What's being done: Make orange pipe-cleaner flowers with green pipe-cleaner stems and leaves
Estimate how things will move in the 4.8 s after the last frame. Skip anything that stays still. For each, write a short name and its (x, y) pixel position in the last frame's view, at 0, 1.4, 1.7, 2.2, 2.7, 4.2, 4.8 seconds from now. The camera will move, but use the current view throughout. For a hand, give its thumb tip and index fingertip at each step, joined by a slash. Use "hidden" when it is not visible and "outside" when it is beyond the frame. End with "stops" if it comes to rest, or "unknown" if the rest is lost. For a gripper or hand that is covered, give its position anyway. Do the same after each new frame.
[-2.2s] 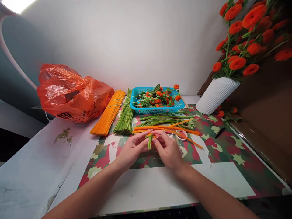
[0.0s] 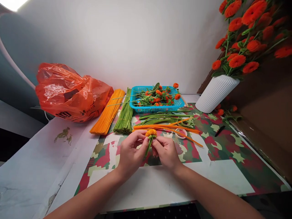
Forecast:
orange pipe-cleaner flower with green stem: (151, 136) (147, 134) (150, 136) (150, 140) (150, 136) (152, 144) (154, 148)
left hand: (148, 139)/(148, 143) (146, 134)/(146, 128) (149, 136)/(149, 133) (153, 142)/(152, 136) (148, 136)/(149, 130) (156, 147)/(156, 144) (152, 145)/(153, 145)
right hand: (151, 138)/(155, 152) (152, 145)/(149, 129) (154, 139)/(151, 134) (153, 141)/(152, 142) (152, 143)/(154, 134) (154, 142)/(153, 146) (189, 114)/(186, 115)

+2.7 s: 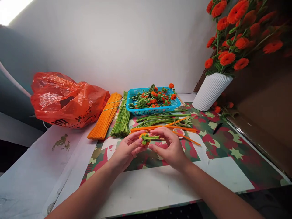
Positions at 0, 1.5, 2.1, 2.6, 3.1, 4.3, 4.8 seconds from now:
orange pipe-cleaner flower with green stem: (145, 139) (148, 146) (151, 150) stops
long strip of green floral tape: hidden hidden hidden (179, 114) (152, 142) hidden (190, 142)
left hand: (144, 138)/(146, 132) (153, 149)/(153, 146) (149, 147)/(150, 147) (144, 142)/(143, 138) (156, 159)/(152, 137) (153, 155)/(152, 161) (142, 146)/(143, 148)
right hand: (149, 145)/(149, 136) (150, 144)/(149, 148) (184, 114)/(181, 115) (185, 114)/(184, 117) (172, 139)/(161, 129) (168, 161)/(159, 143) (158, 148)/(160, 153)

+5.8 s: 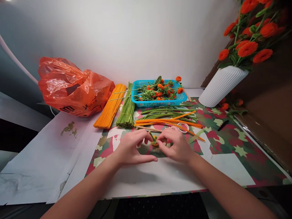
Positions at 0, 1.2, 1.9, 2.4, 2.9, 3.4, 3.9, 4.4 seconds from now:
orange pipe-cleaner flower with green stem: (155, 144) (156, 142) (157, 142) (158, 139) (158, 139) (157, 143) (157, 137) (158, 139)
short piece of green floral tape: (154, 140) (156, 139) (157, 139) (157, 137) (155, 133) (157, 139) hidden hidden
left hand: (157, 158)/(151, 144) (152, 140)/(149, 144) (153, 139)/(152, 139) (155, 139)/(156, 141) (154, 136)/(151, 141) (157, 139)/(153, 143) (158, 139)/(155, 132) (159, 139)/(156, 136)
right hand: (160, 141)/(160, 146) (158, 138)/(158, 142) (159, 139)/(161, 143) (159, 137)/(160, 141) (159, 134)/(155, 133) (157, 139)/(158, 142) (160, 135)/(161, 137) (160, 137)/(161, 140)

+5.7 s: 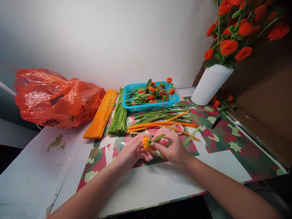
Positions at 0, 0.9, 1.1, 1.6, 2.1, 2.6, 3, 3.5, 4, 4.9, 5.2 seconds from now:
left hand: (146, 136)/(151, 138) (147, 137)/(152, 147) (151, 145)/(148, 134) (145, 134)/(150, 148) (149, 141)/(151, 147) (151, 148)/(149, 136) (147, 139)/(148, 138) (150, 145)/(148, 132) (151, 143)/(148, 141) (147, 144)/(147, 148) (147, 144)/(145, 148)

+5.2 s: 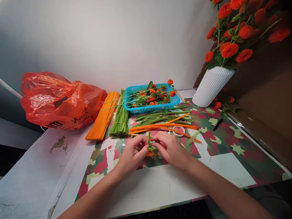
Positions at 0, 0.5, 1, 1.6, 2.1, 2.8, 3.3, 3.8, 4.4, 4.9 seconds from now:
orange pipe-cleaner flower with green stem: (150, 150) (151, 150) (150, 157) (151, 154) (150, 153) (152, 163) (151, 148) (149, 153) (148, 156) (147, 150)
left hand: (148, 146)/(146, 150) (149, 145)/(146, 151) (153, 150)/(152, 154) (152, 147)/(150, 150) (152, 146)/(148, 151) (154, 156)/(152, 162) (155, 150)/(152, 139) (151, 146)/(152, 146) (153, 151)/(149, 154) (153, 146)/(149, 150)
right hand: (155, 143)/(151, 145) (151, 146)/(149, 145) (151, 148)/(150, 147) (152, 148)/(154, 151) (153, 143)/(152, 147) (151, 157)/(151, 153) (152, 142)/(154, 146) (152, 147)/(156, 151) (150, 149)/(154, 153) (149, 147)/(151, 144)

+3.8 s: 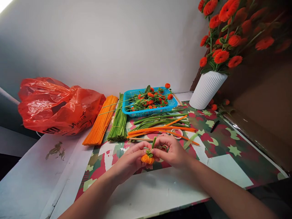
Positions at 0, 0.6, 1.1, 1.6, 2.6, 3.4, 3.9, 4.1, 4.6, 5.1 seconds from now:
orange pipe-cleaner flower with green stem: (148, 157) (147, 160) (146, 154) (145, 168) (149, 167) (150, 162) (148, 156) (149, 156) (149, 168) (149, 156)
left hand: (150, 149)/(151, 150) (152, 155)/(148, 158) (151, 150)/(148, 154) (149, 163)/(152, 164) (154, 159)/(152, 165) (154, 155)/(152, 160) (148, 149)/(147, 156) (148, 150)/(148, 158) (153, 160)/(152, 166) (153, 152)/(149, 157)
right hand: (150, 151)/(154, 154) (149, 152)/(152, 157) (147, 151)/(149, 148) (149, 160)/(149, 158) (151, 158)/(150, 158) (152, 153)/(149, 155) (150, 152)/(153, 151) (152, 150)/(158, 154) (152, 155)/(151, 158) (151, 148)/(152, 152)

